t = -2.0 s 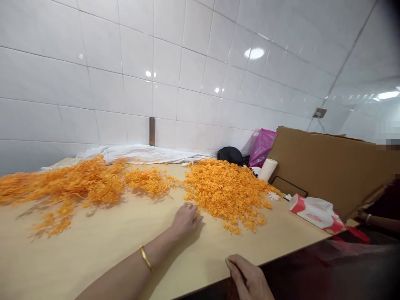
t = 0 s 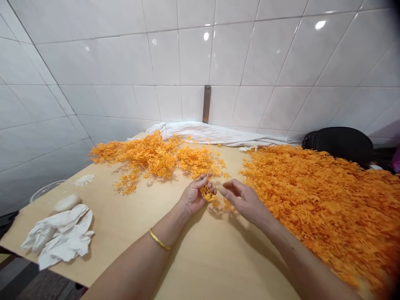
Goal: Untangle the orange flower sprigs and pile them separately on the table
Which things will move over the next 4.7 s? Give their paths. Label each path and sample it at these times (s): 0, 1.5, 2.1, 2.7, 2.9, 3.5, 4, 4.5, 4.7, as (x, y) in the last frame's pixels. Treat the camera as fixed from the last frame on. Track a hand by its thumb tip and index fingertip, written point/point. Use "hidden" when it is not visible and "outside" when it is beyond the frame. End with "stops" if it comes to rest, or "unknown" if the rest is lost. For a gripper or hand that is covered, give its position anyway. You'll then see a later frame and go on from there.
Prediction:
small orange flower sprig: (209, 195) (227, 215) (233, 221) (229, 199) (229, 199) (224, 191) (225, 193) (224, 209) (231, 215)
left hand: (208, 178)/(212, 175) (226, 196)/(225, 196) (232, 202)/(231, 203) (220, 185)/(223, 187) (218, 182)/(224, 187) (219, 181)/(230, 190) (220, 181)/(221, 187) (216, 180)/(218, 191) (226, 185)/(224, 197)
right hand: (221, 190)/(222, 192) (233, 193)/(236, 196) (231, 197)/(231, 197) (254, 179)/(257, 180) (246, 185)/(246, 194) (223, 200)/(218, 194) (221, 223)/(214, 228) (242, 186)/(238, 188) (229, 192)/(227, 198)

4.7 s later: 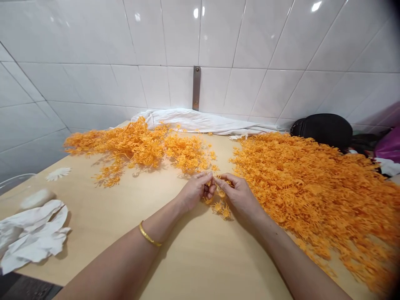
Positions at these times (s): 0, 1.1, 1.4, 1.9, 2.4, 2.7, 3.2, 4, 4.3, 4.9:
small orange flower sprig: (218, 202) (223, 199) (223, 198) (220, 192) (220, 194) (222, 193) (219, 195) (215, 184) (214, 186) (215, 189)
left hand: (214, 173)/(212, 184) (227, 184)/(219, 188) (226, 190)/(219, 193) (221, 182)/(213, 184) (221, 185)/(217, 186) (227, 191)/(224, 193) (227, 190)/(225, 189) (223, 185)/(221, 174) (219, 183)/(221, 186) (222, 186)/(217, 192)
right hand: (217, 180)/(215, 185) (227, 171)/(229, 183) (238, 167)/(239, 177) (234, 172)/(233, 168) (217, 182)/(214, 186) (225, 173)/(224, 183) (263, 158)/(260, 169) (222, 189)/(225, 193) (221, 187)/(225, 187) (216, 180)/(221, 184)

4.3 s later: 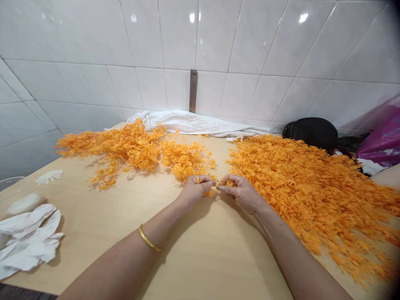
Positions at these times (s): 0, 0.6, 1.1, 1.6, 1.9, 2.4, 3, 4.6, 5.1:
small orange flower sprig: (211, 187) (213, 190) (204, 191) (203, 191) (208, 186) (201, 179) (209, 188) hidden hidden
long branching orange flower sprig: hidden hidden hidden hidden hidden hidden hidden (271, 106) (309, 70)
small orange floret: hidden hidden (227, 203) (231, 216) stops
left hand: (216, 183)/(218, 186) (219, 187)/(215, 192) (210, 175)/(209, 180) (205, 173)/(203, 175) (205, 172)/(203, 174) (197, 168)/(200, 169) (225, 194)/(224, 192) (163, 134)/(161, 134) (166, 137)/(167, 135)
right hand: (218, 188)/(223, 187) (213, 180)/(218, 185) (215, 177)/(215, 180) (240, 165)/(243, 169) (201, 191)/(202, 194) (189, 240)/(205, 243) (210, 183)/(209, 183) (304, 95)/(315, 99) outside

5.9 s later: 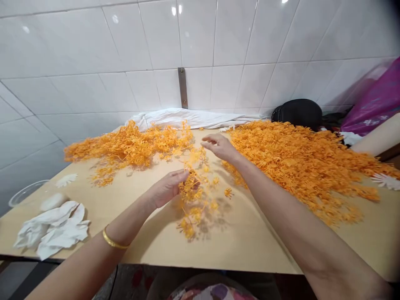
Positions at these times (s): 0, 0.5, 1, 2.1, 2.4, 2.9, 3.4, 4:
long branching orange flower sprig: (198, 193) (194, 201) (209, 185) (204, 183) (206, 193) (188, 187) (198, 191) (203, 199)
left hand: (189, 172)/(195, 180) (195, 182)/(193, 181) (207, 169)/(203, 164) (196, 184)/(192, 175) (201, 186)/(199, 173) (195, 212)/(201, 211) (217, 215)/(217, 220) (232, 208)/(231, 210)
right hand: (204, 142)/(204, 143) (242, 178)/(238, 179) (213, 168)/(217, 172) (242, 208)/(242, 208) (248, 219)/(249, 201) (213, 225)/(204, 209) (246, 231)/(234, 227) (250, 232)/(239, 223)

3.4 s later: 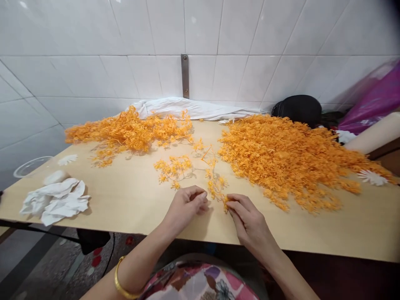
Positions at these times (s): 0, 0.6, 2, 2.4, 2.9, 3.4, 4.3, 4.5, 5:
long branching orange flower sprig: (194, 173) (197, 179) (196, 176) (195, 172) (196, 176) (192, 166) (195, 174) (196, 175) (216, 183)
left hand: (209, 194)/(210, 199) (224, 189)/(223, 191) (222, 178)/(225, 181) (218, 180)/(220, 177) (228, 188)/(231, 186) (220, 174)/(222, 175) (228, 186)/(227, 194) (229, 182)/(225, 196) (234, 188)/(233, 203)
right hand: (235, 210)/(224, 207) (238, 209)/(229, 201) (227, 198)/(224, 208) (256, 187)/(253, 178) (236, 182)/(232, 183) (239, 213)/(230, 210) (224, 179)/(218, 181) (226, 173)/(226, 179) (269, 146)/(271, 153)

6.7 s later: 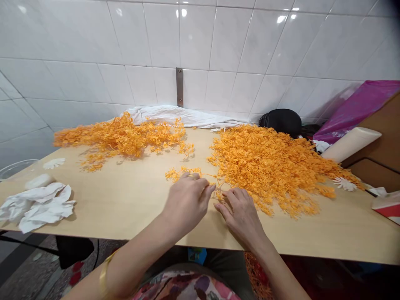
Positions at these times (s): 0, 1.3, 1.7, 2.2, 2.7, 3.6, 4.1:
long branching orange flower sprig: (197, 180) (187, 160) (187, 164) (191, 160) (194, 165) (203, 167) (203, 166)
left hand: (211, 186)/(205, 198) (200, 151)/(199, 156) (208, 157)/(205, 163) (190, 148)/(186, 148) (194, 150)/(188, 154) (207, 159)/(208, 164) (210, 170)/(211, 171)
right hand: (221, 203)/(222, 199) (220, 144)/(221, 149) (208, 149)/(211, 156) (212, 152)/(211, 151) (220, 160)/(223, 163) (219, 147)/(217, 150) (206, 157)/(206, 158)

